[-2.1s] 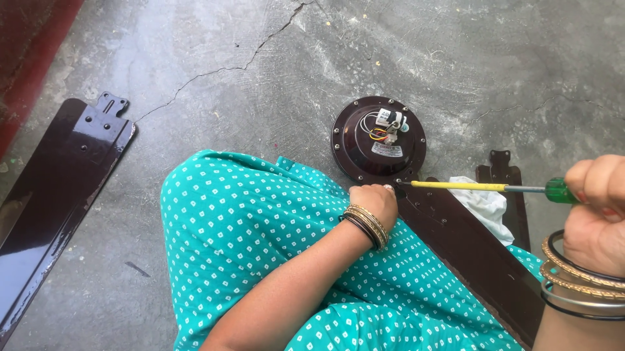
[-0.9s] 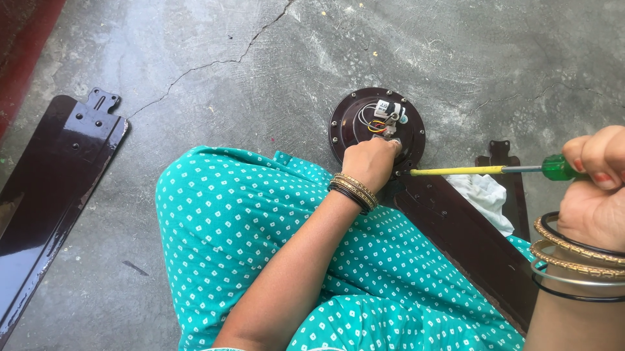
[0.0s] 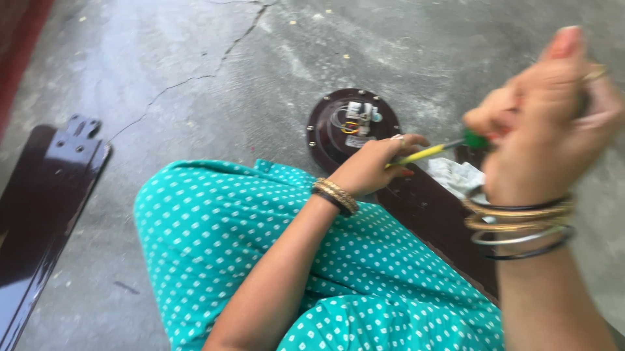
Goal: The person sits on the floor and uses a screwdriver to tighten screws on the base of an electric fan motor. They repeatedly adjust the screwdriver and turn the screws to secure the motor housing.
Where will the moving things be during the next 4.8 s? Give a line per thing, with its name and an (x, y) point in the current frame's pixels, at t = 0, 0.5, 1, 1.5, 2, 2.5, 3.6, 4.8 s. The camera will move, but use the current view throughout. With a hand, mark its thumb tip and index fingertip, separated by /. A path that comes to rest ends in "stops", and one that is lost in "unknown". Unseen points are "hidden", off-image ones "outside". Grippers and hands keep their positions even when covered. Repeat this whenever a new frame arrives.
screwdriver with green handle and yellow shaft: (452, 144) (456, 147) (453, 143) (446, 142) (434, 149) (420, 145) (424, 153) (423, 132)
left hand: (405, 169)/(426, 142) (407, 171)/(416, 166) (391, 164)/(410, 163) (388, 168)/(401, 165) (382, 166)/(395, 164) (378, 165)/(386, 167) (386, 163)/(393, 161) (384, 158)/(395, 159)
right hand: (573, 54)/(526, 122) (537, 49)/(511, 128) (516, 55)/(515, 122) (512, 92)/(513, 122) (527, 136)/(508, 125) (489, 105)/(465, 116) (523, 41)/(547, 117) (526, 9)/(550, 80)

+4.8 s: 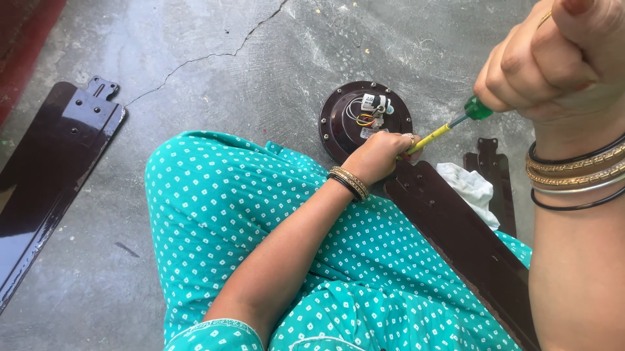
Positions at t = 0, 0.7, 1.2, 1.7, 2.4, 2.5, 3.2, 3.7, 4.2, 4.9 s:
screwdriver with green handle and yellow shaft: (457, 120) (461, 120) (471, 122) (473, 114) (467, 115) (469, 117) (451, 120) (417, 115) (445, 105) (463, 113)
left hand: (403, 153)/(414, 155) (401, 152)/(412, 153) (400, 152)/(410, 153) (407, 147)/(418, 148) (403, 145)/(410, 149) (402, 145)/(407, 148) (394, 149)/(396, 150) (389, 146)/(395, 142) (402, 154)/(417, 140) (412, 150)/(417, 151)
right hand: (580, 2)/(591, 77) outside/(600, 78) outside/(620, 87) (624, 25)/(586, 81) outside/(579, 87) outside/(587, 88) (603, 11)/(568, 75) (492, 2)/(483, 69) (531, 9)/(508, 54) outside/(540, 86)

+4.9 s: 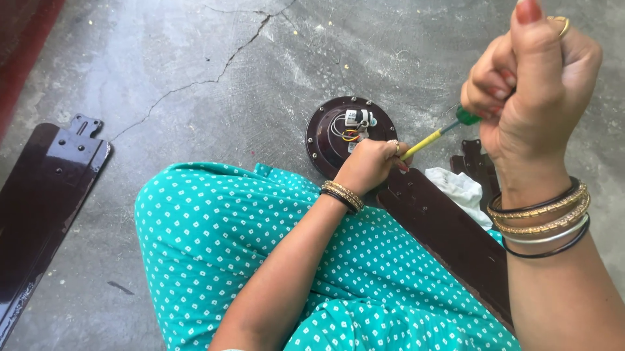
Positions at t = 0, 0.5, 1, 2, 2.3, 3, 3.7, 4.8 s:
screwdriver with green handle and yellow shaft: (449, 127) (444, 126) (444, 129) (457, 139) (458, 120) (470, 137) (462, 133) (465, 130)
left hand: (402, 160)/(407, 160) (394, 161)/(406, 162) (394, 161)/(408, 162) (394, 168)/(388, 166) (396, 167)/(386, 162) (407, 168)/(392, 161) stops
right hand: (530, 13)/(519, 97) (526, 16)/(511, 92) (541, 34)/(513, 101) (576, 107)/(530, 117) (516, 41)/(480, 80) (490, 95)/(528, 80) (481, 98)/(510, 83) (504, 108)/(521, 92)

